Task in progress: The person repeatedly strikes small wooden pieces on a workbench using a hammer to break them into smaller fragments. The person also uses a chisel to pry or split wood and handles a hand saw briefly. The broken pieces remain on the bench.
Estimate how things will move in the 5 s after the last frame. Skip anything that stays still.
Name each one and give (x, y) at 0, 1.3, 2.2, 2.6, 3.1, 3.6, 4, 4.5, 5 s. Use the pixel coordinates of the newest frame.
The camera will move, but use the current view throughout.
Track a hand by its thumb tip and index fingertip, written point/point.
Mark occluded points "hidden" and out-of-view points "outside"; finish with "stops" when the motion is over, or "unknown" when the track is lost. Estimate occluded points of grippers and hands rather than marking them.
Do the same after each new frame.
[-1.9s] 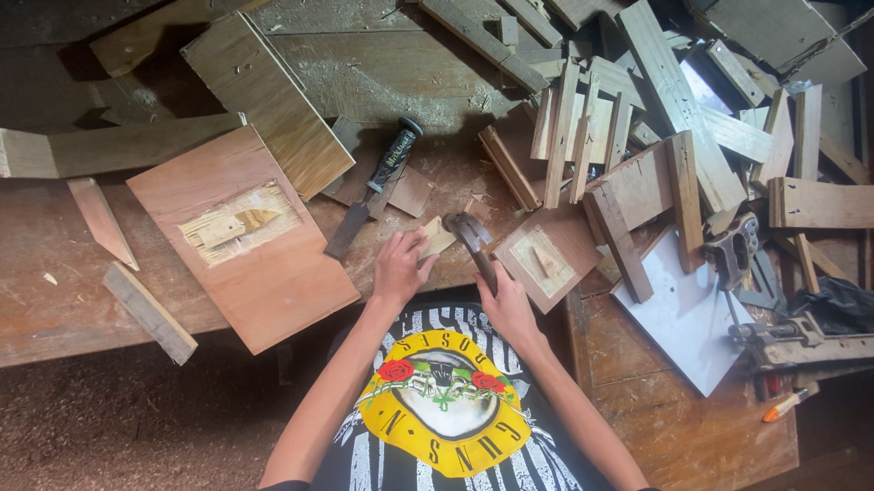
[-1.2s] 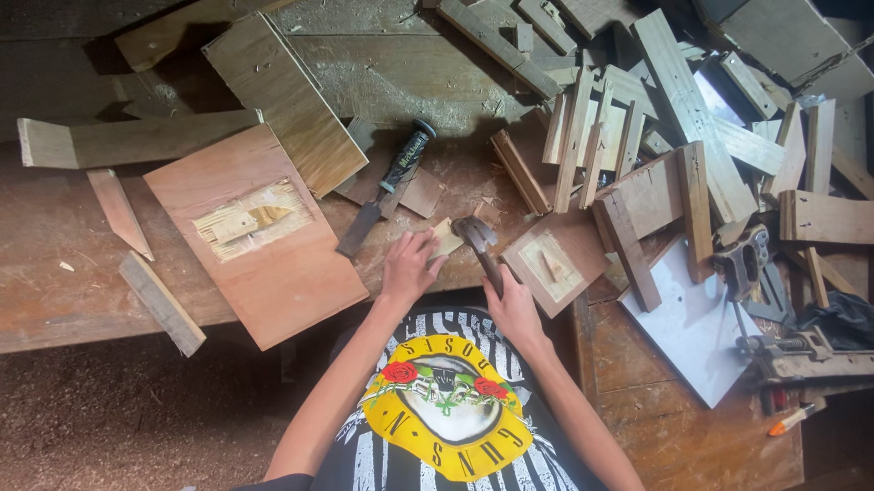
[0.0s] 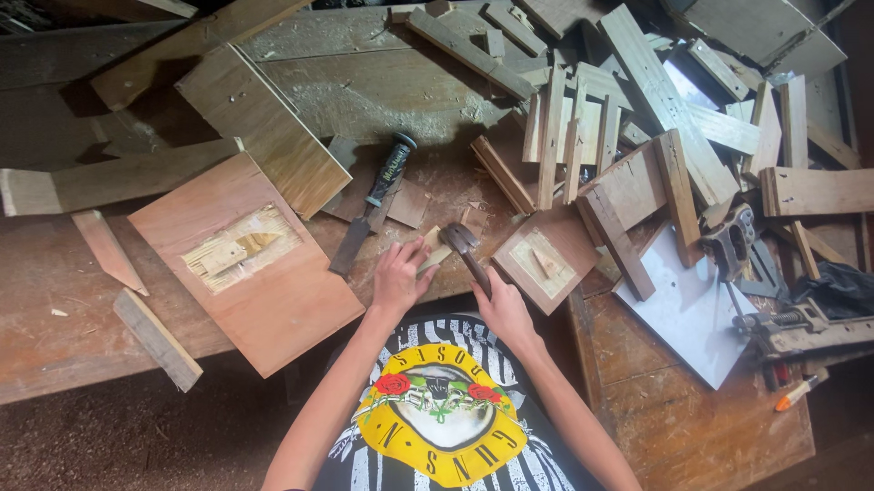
claw hammer: (466, 250) (460, 256) (470, 252) (471, 255) (484, 249) (467, 246) (478, 245) (499, 254) (490, 253)
left hand: (434, 270)/(428, 250) (434, 278)/(428, 252) (395, 293)/(386, 277) (423, 278)/(406, 242) (414, 275)/(391, 247) (387, 296)/(383, 286) (384, 280)/(381, 274) (430, 267)/(412, 227) (397, 266)/(397, 256)
right hand: (474, 285)/(484, 280) (468, 292)/(478, 284) (471, 288)/(479, 292) (475, 290)/(482, 293) (483, 284)/(488, 292) (472, 280)/(479, 286) (480, 281)/(487, 287) (496, 290)/(500, 293) (490, 288)/(497, 290)

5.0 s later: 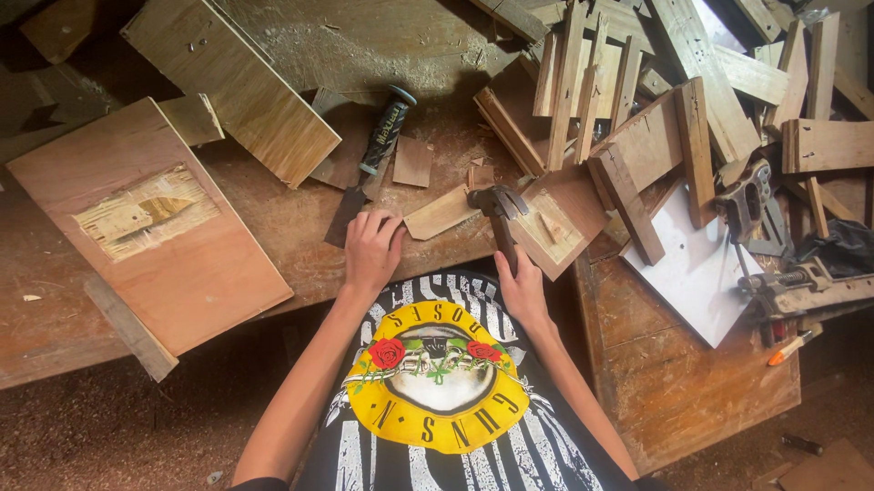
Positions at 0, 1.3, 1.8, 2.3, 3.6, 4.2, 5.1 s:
claw hammer: (498, 217) (483, 220) (489, 221) (493, 214) (470, 228) (465, 232) (465, 234)
small rectangular plywood piece: (440, 214) (439, 218) (439, 219) (439, 218) (413, 211) (411, 208) (414, 200)
left hand: (400, 232)/(400, 220) (419, 231)/(407, 228) (419, 231)/(406, 225) (420, 235)/(403, 219) (429, 248)/(432, 242) (432, 243)/(429, 237) (425, 244)/(437, 210)
right hand: (498, 255)/(505, 257) (487, 256)/(496, 256) (492, 255)/(498, 255) (495, 250)/(503, 254) (481, 278)/(494, 258) (477, 278)/(487, 262) (491, 288)/(499, 282)

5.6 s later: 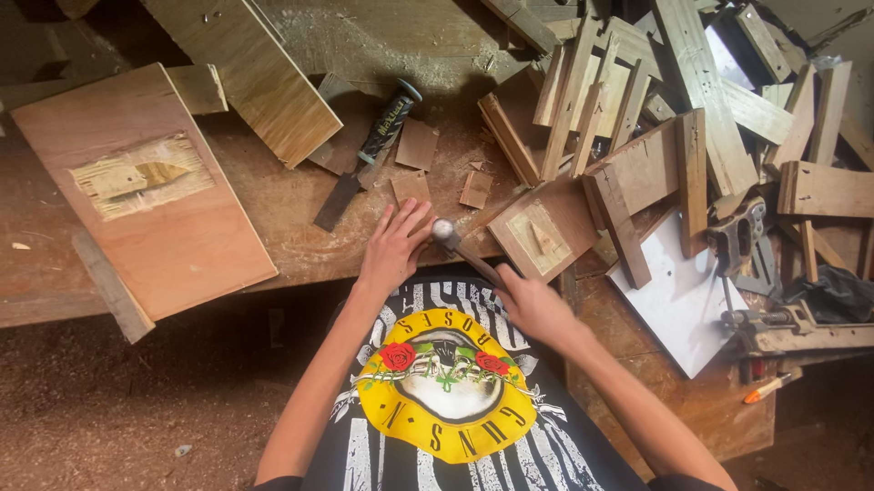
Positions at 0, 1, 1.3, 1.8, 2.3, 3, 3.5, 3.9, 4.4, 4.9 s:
claw hammer: (456, 245) (465, 235) (446, 242) (463, 232) (473, 241) (477, 228) (482, 217) (483, 207) (480, 208) (488, 204)
small rectangular plywood piece: (414, 202) (406, 203) (403, 201) (408, 199) (407, 198) (411, 211) (423, 224) (432, 216) (429, 215) (434, 225)
left hand: (423, 244)/(431, 220) (428, 242)/(431, 220) (421, 246)/(430, 221) (428, 239)/(432, 218) (429, 240)/(432, 218) (433, 247)/(434, 214) (435, 247)/(432, 214) (453, 231)/(437, 199) (451, 238)/(433, 193) (452, 240)/(435, 195)
right hand: (499, 294)/(505, 280) (488, 285)/(494, 269) (492, 291)/(498, 274) (490, 289)/(485, 274) (489, 276)/(489, 283) (497, 280)/(500, 276) (497, 273)/(498, 268) (485, 268)/(488, 262) stops

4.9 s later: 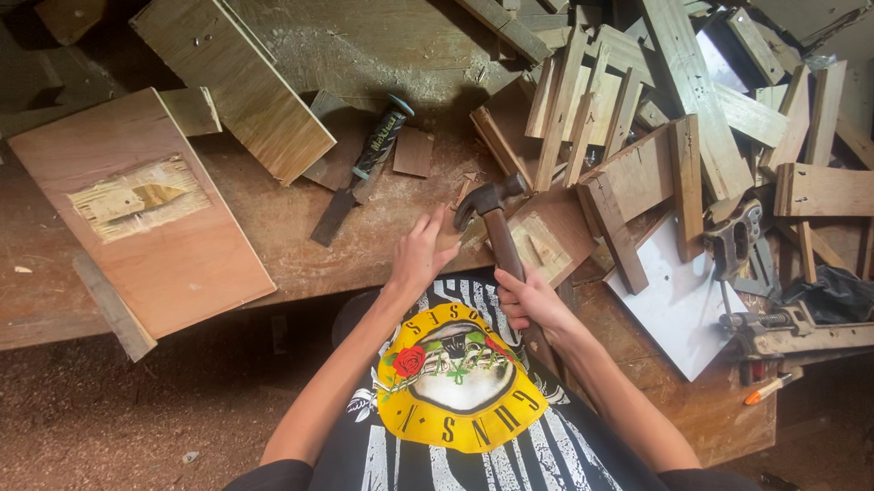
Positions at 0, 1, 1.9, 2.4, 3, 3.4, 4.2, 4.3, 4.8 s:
claw hammer: (493, 214) (491, 232) (495, 221) (505, 207) (551, 217) (500, 207) (460, 219) (462, 214) (462, 212)
small rectangular plywood piece: (440, 236) (439, 249) (436, 238) (437, 269) (426, 221) stops
left hand: (458, 249)/(439, 206) (444, 269)/(449, 223) (449, 252)/(457, 210) (445, 281)/(455, 242) (435, 240)/(438, 206) (432, 232)/(432, 196) (422, 236)/(413, 211) stops
right hand: (496, 275)/(500, 272) (514, 289)/(524, 265) (509, 274)/(504, 279) (516, 269)/(517, 252) (536, 279)/(544, 264) (510, 273)/(514, 252) (479, 266)/(487, 255) stops

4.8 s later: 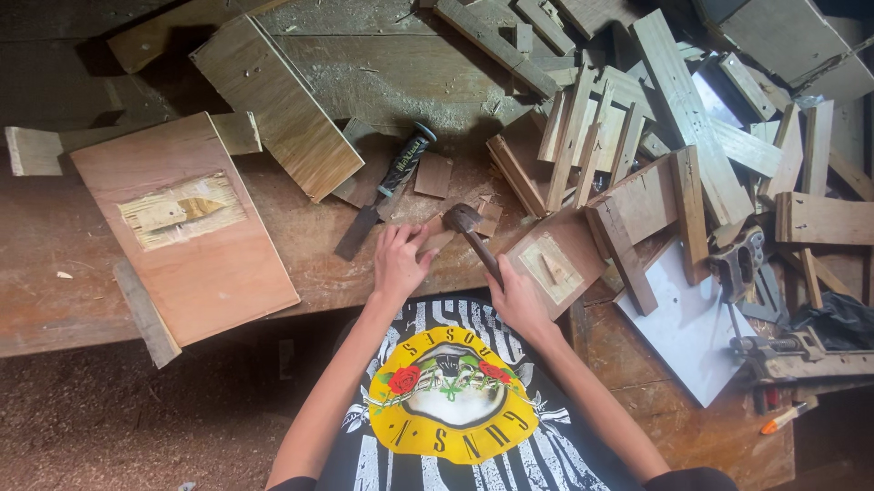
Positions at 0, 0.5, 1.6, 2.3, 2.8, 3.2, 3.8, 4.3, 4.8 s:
claw hammer: (468, 230) (463, 223) (471, 229) (476, 228) (468, 238) (522, 244) (481, 248) (484, 246) (489, 247)
left hand: (431, 255)/(423, 232) (432, 253)/(423, 231) (423, 267)/(416, 235) (425, 263)/(419, 237) (427, 264)/(421, 240) (432, 264)/(430, 249) (434, 266)/(433, 252) (434, 265)/(433, 252) (440, 111)/(424, 120)
right hand: (487, 278)/(497, 270) (480, 272)/(490, 269) (486, 276)/(493, 268) (488, 275)/(497, 265) (482, 282)/(493, 271) (510, 294)/(512, 299) (491, 295)/(501, 290) stops

